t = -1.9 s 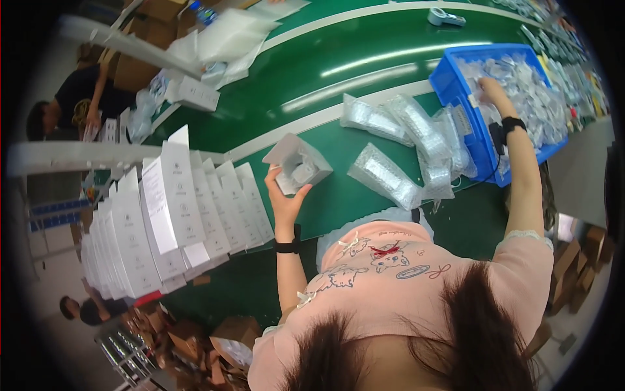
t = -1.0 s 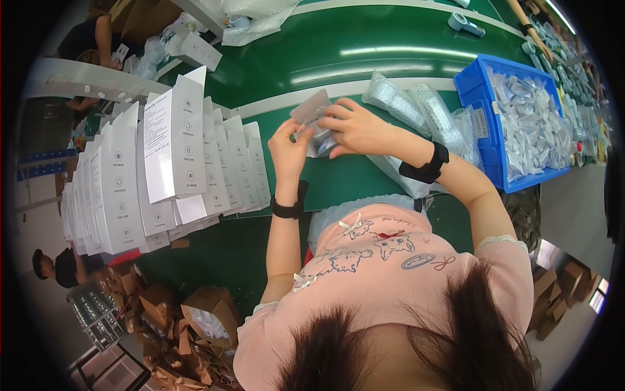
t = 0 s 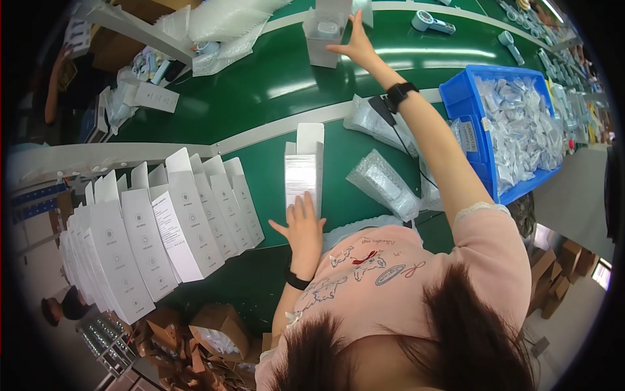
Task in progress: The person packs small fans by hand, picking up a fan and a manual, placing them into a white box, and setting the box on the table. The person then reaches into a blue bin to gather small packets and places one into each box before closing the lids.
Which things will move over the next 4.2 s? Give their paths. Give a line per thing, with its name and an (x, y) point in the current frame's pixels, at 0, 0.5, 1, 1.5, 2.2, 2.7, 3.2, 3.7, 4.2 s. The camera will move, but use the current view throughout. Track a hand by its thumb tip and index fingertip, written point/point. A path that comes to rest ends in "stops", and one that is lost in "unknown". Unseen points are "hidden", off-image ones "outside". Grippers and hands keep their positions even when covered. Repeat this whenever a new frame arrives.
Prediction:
white fan box: (325, 34) (195, 105) stops
white fan box: (304, 171) (301, 178) (329, 167) (331, 188) (299, 140) (297, 149) (288, 155) (291, 121) (308, 43)
white fan box: (186, 225) (186, 225) (186, 225) (186, 225) (186, 225) (186, 225) (186, 225) (192, 225) (253, 197)
bubble-wrapped fan: (373, 121) (368, 119) (381, 145) (361, 157) (304, 142) (302, 150) hidden hidden hidden
small plastic packet: (327, 27) (300, 30) hidden hidden hidden hidden hidden hidden hidden
small plastic packet: hidden hidden hidden hidden (506, 87) (325, 165) (295, 167) (295, 122) (308, 26)
left hand: (315, 216)/(300, 192) (300, 172)/(287, 153) (336, 176)/(311, 145) (342, 194)/(318, 172) (320, 165)/(278, 157) (294, 162)/(289, 164) (288, 164)/(281, 155) (204, 256)/(183, 231) (270, 203)/(264, 180)
right hand: (329, 46)/(356, 8) (383, 138)/(382, 119) (393, 158)/(388, 139) (331, 151)/(334, 145) (502, 91)/(503, 81) (349, 166)/(337, 166) (323, 184)/(310, 174) (308, 148)/(304, 91) (309, 44)/(325, 12)

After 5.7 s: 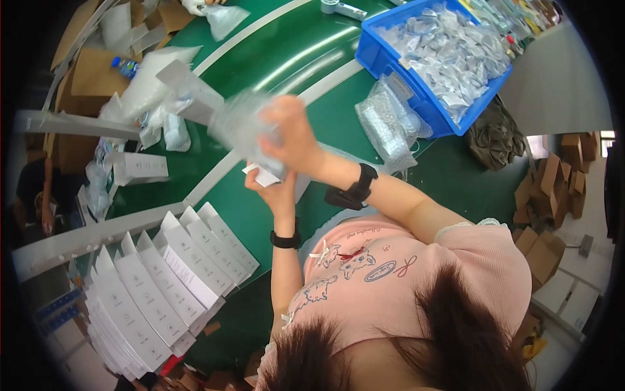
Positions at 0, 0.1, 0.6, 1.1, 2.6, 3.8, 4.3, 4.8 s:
white fan box: (273, 174) (271, 178) (266, 177) (267, 168) (176, 88) (154, 127) stops
white fan box: (190, 269) (190, 269) (190, 269) (190, 269) (258, 214) (274, 216) stops
bubble-wrapped fan: (249, 127) (253, 151) (274, 173) (278, 169) hidden hidden hidden hidden
small plastic packet: hidden hidden hidden (403, 31) (177, 82) hidden hidden hidden
left hand: (294, 165)/(256, 168) (292, 167)/(252, 173) (284, 189)/(249, 184) (265, 181)/(257, 181) (284, 237)/(256, 213) (73, 188)/(69, 187) (137, 199)/(135, 200) (106, 212)/(101, 204)
right hand: (267, 131)/(285, 98) (270, 161)/(259, 138) (389, 38)/(392, 33) (400, 30)/(403, 21) (182, 105)/(180, 59) (137, 132)/(126, 128) (152, 117)/(145, 115) (142, 105)/(136, 106)

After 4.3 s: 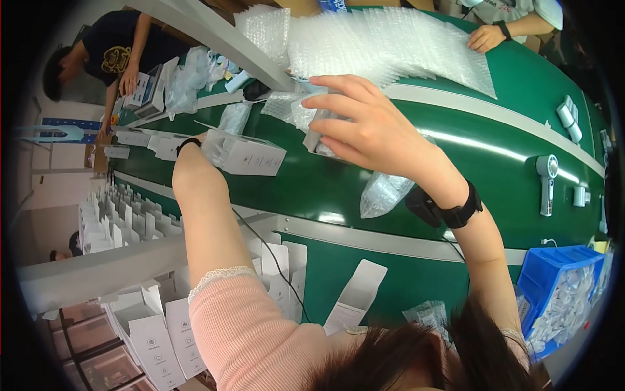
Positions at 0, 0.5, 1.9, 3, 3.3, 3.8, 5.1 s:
white fan box: (353, 298) (353, 298) (347, 300) (327, 329) (330, 334) (315, 333) (361, 356)
bubble-wrapped fan: hidden hidden (428, 346) (385, 326) (384, 311) (417, 317) (417, 317)
bubble-wrapped fan: hidden hidden (449, 287) (482, 321) (449, 363) stops
bubble-wrapped fan: (386, 194) (386, 194) (386, 194) (386, 194) (386, 194) (258, 181) outside
left hand: (220, 140)/(217, 133) (171, 139)/(172, 118) (348, 284)/(347, 265) (331, 321)/(313, 291) (336, 326)/(320, 297) (331, 329)/(309, 303) (366, 330)/(344, 287)
right hand: (330, 140)/(322, 130) (342, 135)/(331, 132) (467, 317)/(450, 309) (448, 294)/(452, 265) (387, 308)/(383, 287) (306, 190)/(281, 166) outside/(483, 386)

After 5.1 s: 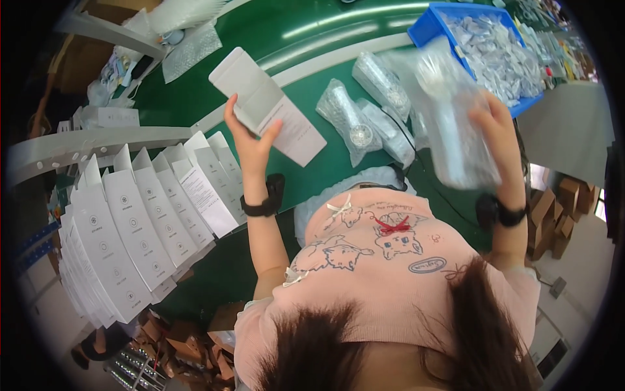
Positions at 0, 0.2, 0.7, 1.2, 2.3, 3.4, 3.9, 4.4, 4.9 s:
white fan box: (273, 109) (282, 126) (285, 148) (299, 130) (299, 130) (292, 138) (293, 133) (292, 113) (310, 118)
bubble-wrapped fan: (349, 119) (349, 119) (349, 119) (341, 113) (350, 120) (329, 106) (317, 73) (296, 112) (314, 119)
bubble-wrapped fan: (381, 84) (381, 84) (346, 63) (384, 84) stops
bubble-wrapped fan: (449, 117) (403, 62) (406, 71) stops
left hand: (284, 119)/(239, 93) (282, 124)/(243, 98) (281, 135)/(245, 116) (370, 135)/(377, 113) (282, 115)/(259, 99) (293, 147)/(271, 123) (313, 135)/(275, 127) (311, 134)/(272, 134) (314, 145)/(291, 120)
right hand: (469, 114)/(456, 97) (415, 53)/(404, 43) (352, 55)/(354, 49) (398, 70)/(401, 62) (487, 228)/(481, 210) (322, 105)/(316, 71) (327, 56)/(348, 39) (346, 87)/(342, 72) (453, 53)/(449, 45)

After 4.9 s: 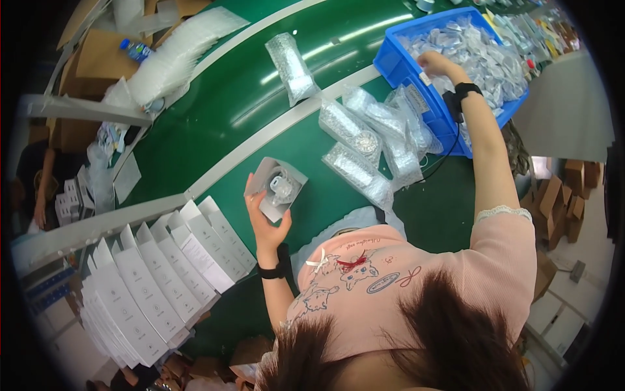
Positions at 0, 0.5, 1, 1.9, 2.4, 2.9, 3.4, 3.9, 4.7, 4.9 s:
white fan box: (276, 188) (260, 199) (249, 212) (232, 208) (206, 69) (146, 147) stops
white fan box: (205, 249) (205, 249) (205, 249) (204, 241) (267, 206) (277, 212) (239, 199) (246, 184) (255, 199) (254, 199)
bubble-wrapped fan: (292, 68) (292, 68) (292, 68) (292, 68) (292, 68) (213, 119) (174, 143) (249, 181) (258, 197) (256, 195)
small plastic packet: (420, 57) (406, 55) (321, 150) (281, 183) (257, 33) (259, 49) hidden hidden hidden hidden
small plastic packet: hidden (420, 73) (299, 168) stops
small plastic packet: hidden hidden hidden hidden hidden hidden hidden hidden (415, 44) (433, 36)
left hand: (288, 208)/(260, 192) (276, 196)/(268, 197) (267, 189)/(259, 191) (222, 251)/(189, 240) (283, 227)/(255, 207) (273, 203)/(256, 187) (258, 205)/(226, 192) (274, 196)/(236, 203) (277, 216)/(240, 216) (278, 214)/(237, 210)
right hand: (424, 71)/(419, 62) (427, 59)/(430, 56) (325, 153)/(312, 135) (292, 199)/(271, 151) (255, 46)/(268, 13) (223, 118)/(232, 91) (206, 117)/(208, 56) (267, 176)/(252, 157) (421, 45)/(421, 37) (433, 34)/(437, 19)

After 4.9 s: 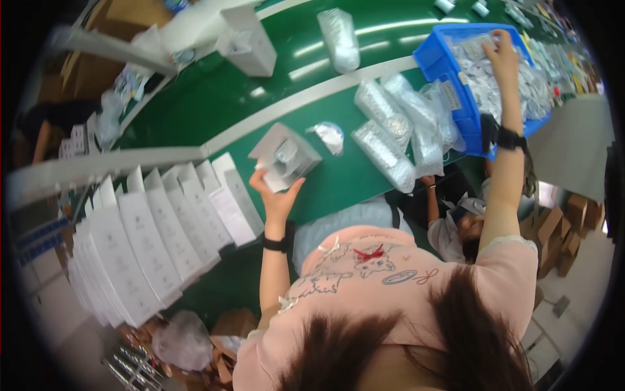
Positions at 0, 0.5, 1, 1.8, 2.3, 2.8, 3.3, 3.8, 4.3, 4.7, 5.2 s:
white fan box: (285, 156) (291, 162) (273, 151) (218, 56) stops
white fan box: (234, 202) (234, 202) (234, 200) (258, 177) (271, 141) (265, 141) (273, 164) (278, 160) (263, 163) (272, 160) (252, 40)
white fan box: hidden hidden hidden hidden hidden hidden hidden (124, 255) (124, 255) (124, 255) (197, 263)
bubble-wrapped fan: (339, 39) (339, 39) (339, 39) (301, 58) (300, 64) (269, 140) (275, 160) (276, 157) hidden hidden hidden
small plastic packet: (480, 46) (302, 148) (294, 142) (259, 49) hidden hidden hidden hidden hidden hidden hidden
small plastic packet: hidden hidden hidden hidden hidden hidden (477, 55) (436, 57) (271, 163) (281, 161) (254, 25)
left hand: (303, 179)/(262, 166) (286, 163)/(280, 162) (255, 206)/(231, 189) (262, 181)/(235, 165) (289, 157)/(256, 146) (285, 161)/(249, 161) (285, 187)/(249, 176) (268, 171)/(261, 171) (263, 167)/(257, 166) (120, 302)/(100, 330) (187, 332)/(149, 319)
right hand: (481, 44)/(487, 32) (316, 171)/(306, 163) (302, 164)/(292, 116) (290, 54)/(299, 17) (303, 44)/(322, 25) (357, 84)/(352, 65) (470, 59)/(475, 55) (442, 60)/(445, 44) (297, 181)/(279, 174) (298, 176)/(279, 125) (258, 40)/(270, 3)

